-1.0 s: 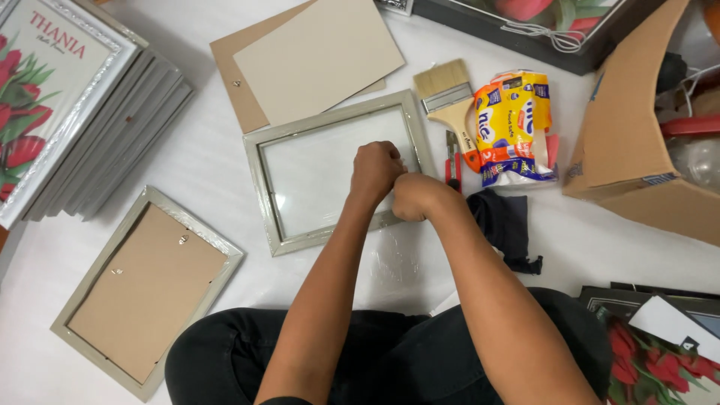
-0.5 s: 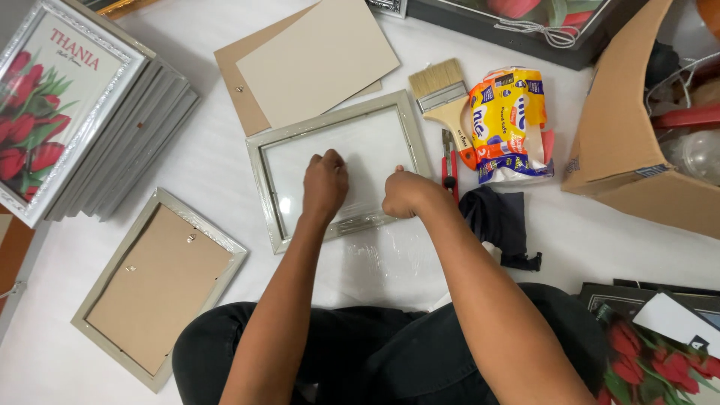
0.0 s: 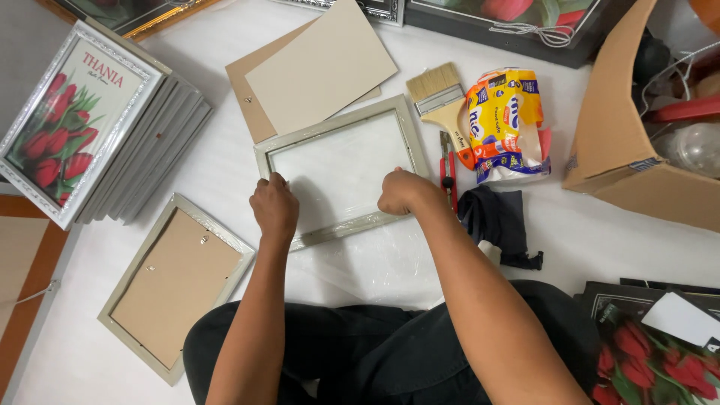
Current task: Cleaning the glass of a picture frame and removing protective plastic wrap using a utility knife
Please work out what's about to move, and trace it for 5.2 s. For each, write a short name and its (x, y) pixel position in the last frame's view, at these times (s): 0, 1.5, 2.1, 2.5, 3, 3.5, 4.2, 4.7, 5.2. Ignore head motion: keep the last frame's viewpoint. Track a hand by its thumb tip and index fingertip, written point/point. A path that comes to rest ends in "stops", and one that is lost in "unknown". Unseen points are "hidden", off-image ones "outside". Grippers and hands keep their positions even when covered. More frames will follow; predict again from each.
grey-beige picture frame with glass pane: (345, 173) (341, 177) (349, 172) (344, 171) (348, 174) (353, 168) (354, 164) (357, 164) (356, 157)
left hand: (287, 188)/(284, 189) (284, 173)/(283, 173) (402, 131)/(397, 130) (343, 148)/(340, 146) (284, 160)/(278, 162) (375, 126)/(368, 128) (344, 150)/(344, 152) (311, 151)/(304, 152) (374, 120)/(373, 119)
right hand: (393, 203)/(398, 196) (378, 206)/(387, 179) (386, 205)/(393, 180) (374, 208)/(388, 174) (380, 212)/(391, 175) (387, 202)/(394, 171) (389, 203)/(397, 169) (386, 205)/(399, 167) (377, 200)/(392, 162)

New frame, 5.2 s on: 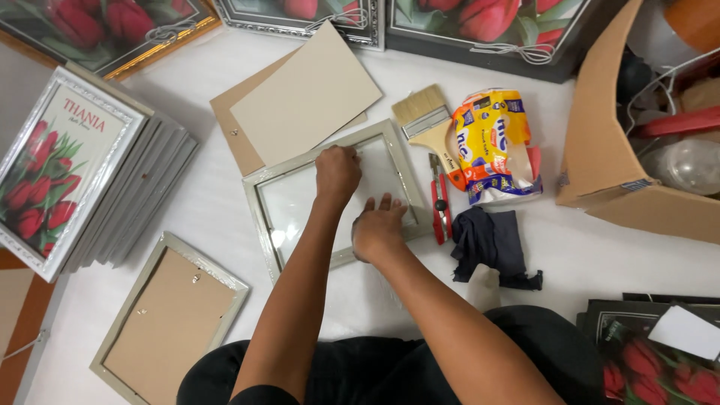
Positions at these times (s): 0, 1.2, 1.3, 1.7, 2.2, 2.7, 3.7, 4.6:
grey-beige picture frame with glass pane: (338, 200) (337, 207) (338, 208) (337, 206) (355, 204) (365, 194) (372, 237) (389, 245)
small white tissue wad: hidden hidden hidden (337, 236) (398, 181) (429, 166) (373, 237) (383, 204)
left hand: (354, 160)/(353, 159) (330, 236)/(339, 227) (328, 242)/(339, 229) (276, 226)/(281, 210) (293, 219)/(276, 219) (290, 216)/(290, 230) (300, 259)/(273, 227) (323, 231)/(279, 203)
right hand: (360, 242)/(372, 202) (354, 237)/(346, 230) (351, 238)/(342, 228) (346, 239)/(342, 238) (409, 186)/(411, 184) (435, 170)/(437, 165) (377, 238)/(384, 232) (391, 210)/(390, 205)

